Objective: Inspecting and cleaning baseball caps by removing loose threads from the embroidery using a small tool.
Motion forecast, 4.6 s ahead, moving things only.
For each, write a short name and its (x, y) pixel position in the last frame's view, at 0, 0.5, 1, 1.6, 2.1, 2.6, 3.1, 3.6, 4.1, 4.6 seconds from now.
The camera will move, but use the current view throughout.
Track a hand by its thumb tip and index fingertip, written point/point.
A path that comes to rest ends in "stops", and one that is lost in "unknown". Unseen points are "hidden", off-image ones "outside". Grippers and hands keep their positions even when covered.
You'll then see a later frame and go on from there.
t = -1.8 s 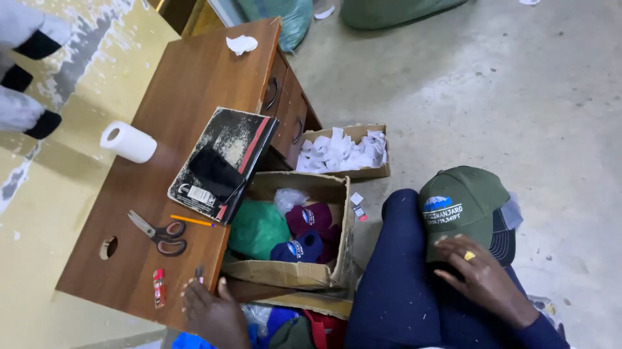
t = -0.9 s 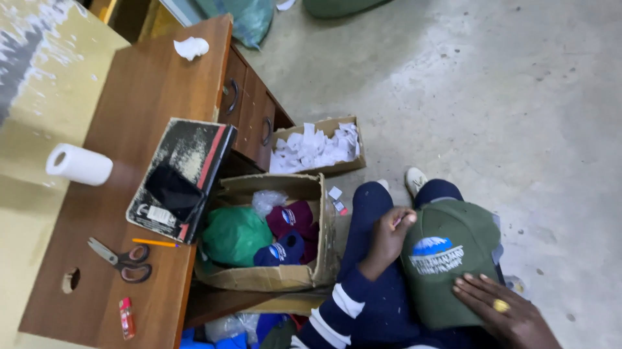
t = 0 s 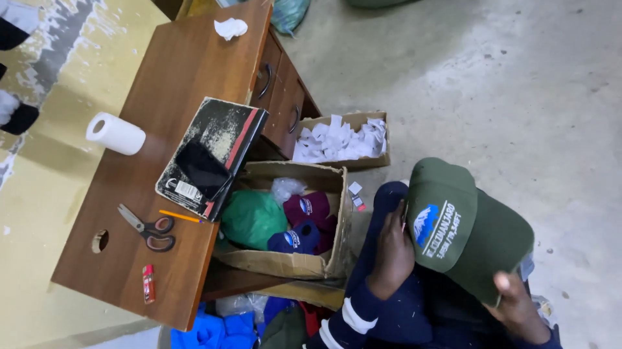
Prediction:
olive green embroidered baseball cap: (463, 227) (456, 232) (436, 233) (428, 234) (424, 235) (425, 238) (427, 240) stops
small pink thread snips: (403, 221) (417, 248) (378, 237) (374, 238) (383, 232) (399, 238) (394, 254) (397, 251) stops
left hand: (408, 228)/(403, 201) (427, 252)/(428, 225) (399, 238)/(394, 233) (392, 237)/(390, 238) (394, 229)/(391, 219) (412, 243)/(405, 223) (404, 264)/(406, 247) (408, 259)/(413, 244) stops
right hand: (496, 282)/(483, 237) (479, 246)/(458, 239) (475, 266)/(478, 262) (446, 263)/(434, 251) (447, 257)/(428, 234) (449, 252)/(433, 245) (460, 246)/(440, 242) (465, 243)/(448, 238) (467, 244)/(446, 243) (468, 246)/(448, 238)

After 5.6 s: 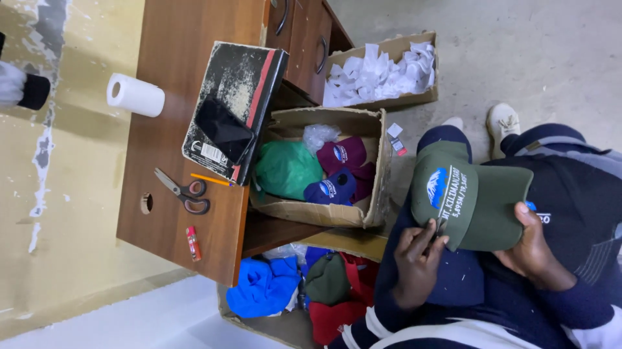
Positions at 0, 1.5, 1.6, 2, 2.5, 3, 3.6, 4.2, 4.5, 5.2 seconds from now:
small pink thread snips: (436, 231) (429, 230) (429, 229) (431, 230) (429, 231) (430, 231) (431, 230) (429, 218) stops
left hand: (445, 241)/(435, 221) (438, 234)/(428, 220) (438, 234)/(428, 221) (438, 234)/(432, 223) (438, 236)/(429, 223) (440, 237)/(431, 224) (439, 235)/(432, 222) (438, 227)/(447, 210) (443, 224)/(448, 206) (447, 222)/(450, 206)
right hand: (520, 206)/(487, 195) (524, 208)/(489, 191) (525, 208)/(489, 191) (527, 208)/(489, 192) (531, 211)/(492, 191) (534, 206)/(493, 193) (533, 209)/(495, 195) (515, 220)/(492, 206) (518, 214)/(491, 196) (522, 202)/(491, 189)

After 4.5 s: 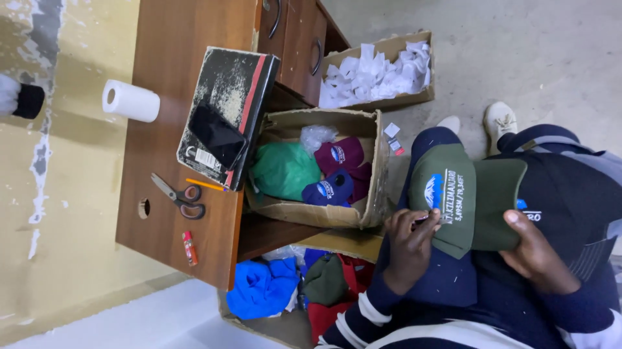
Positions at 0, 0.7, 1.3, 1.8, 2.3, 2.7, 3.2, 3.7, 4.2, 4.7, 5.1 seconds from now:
small pink thread snips: (424, 220) (424, 220) (423, 218) (422, 216) (425, 217) (422, 216) (431, 221) (431, 218) (430, 217) (433, 215) (430, 209)
left hand: (436, 226)/(440, 209) (440, 225)/(442, 208) (438, 221)/(441, 209) (436, 221)/(440, 208) (436, 221)/(445, 208) (435, 219)/(443, 209) (439, 227)/(447, 212) (434, 224)/(450, 214) (440, 221)/(452, 210) (440, 220)/(453, 209) (439, 219)/(450, 204)

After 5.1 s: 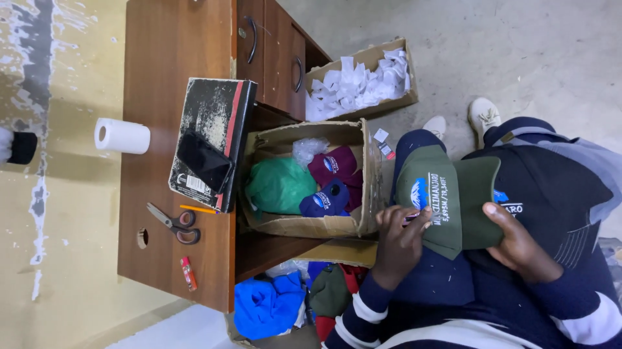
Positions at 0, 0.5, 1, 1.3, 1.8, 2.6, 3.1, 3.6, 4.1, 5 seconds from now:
right hand: (489, 208)/(463, 198) (490, 206)/(465, 198) (487, 206)/(464, 199) (483, 214)/(456, 211) (480, 218)/(459, 205) (479, 217)/(459, 206) (483, 220)/(461, 198) (489, 227)/(466, 205) (482, 228)/(467, 204) (481, 231)/(464, 206)

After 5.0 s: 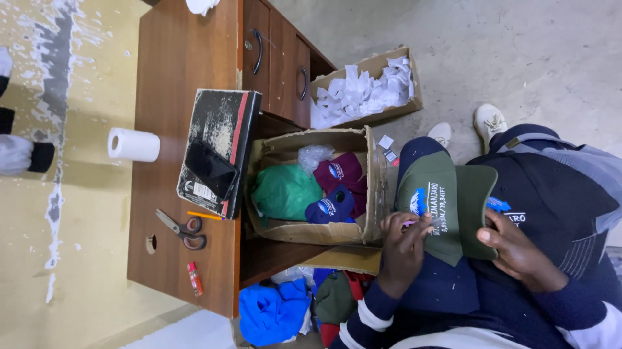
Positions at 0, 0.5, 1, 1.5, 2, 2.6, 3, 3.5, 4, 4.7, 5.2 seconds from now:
small pink thread snips: (412, 223) (412, 224) (406, 223) (408, 220) (404, 220) (403, 222) (400, 218) (405, 217) (400, 220) (399, 219) (405, 218)
left hand: (429, 228)/(431, 216) (424, 227)/(430, 214) (424, 229)/(426, 214) (424, 229)/(428, 213) (422, 227)/(425, 213) (420, 227)/(424, 215) stops
right hand: (480, 234)/(465, 209) (485, 225)/(466, 207) (480, 242)/(463, 215) (474, 246)/(458, 220) (474, 252)/(461, 218) (480, 257)/(470, 212) (485, 257)/(472, 205) (485, 257)/(475, 205) (487, 257)/(472, 207) (483, 262)/(471, 207) (484, 263)/(475, 211)

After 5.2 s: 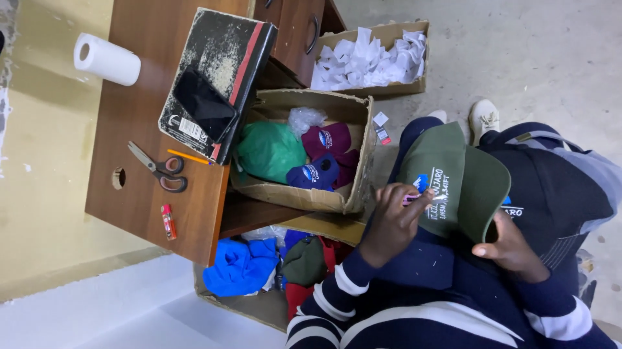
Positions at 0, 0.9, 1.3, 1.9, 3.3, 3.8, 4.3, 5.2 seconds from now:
olive green embroidered baseball cap: (453, 183) (455, 183) (455, 182) (461, 181) (473, 181) (472, 180) (468, 180) (465, 182)
small pink thread snips: (413, 197) (418, 199) (419, 198) (430, 189) (440, 194) (440, 191) (441, 190) (425, 190)
left hand: (422, 206)/(433, 193) (418, 207)/(435, 191) (421, 207)/(439, 192) (444, 201)/(454, 180) (451, 204)/(461, 187) (457, 203)/(462, 185) (459, 204)/(465, 187) (446, 200)/(449, 186)
right hand: (475, 252)/(470, 201) (471, 254)/(466, 202) (474, 250)/(469, 200) (492, 219)/(482, 191) (512, 224)/(497, 184) (510, 225)/(493, 186) (500, 227)/(486, 182) (489, 239)/(483, 200)

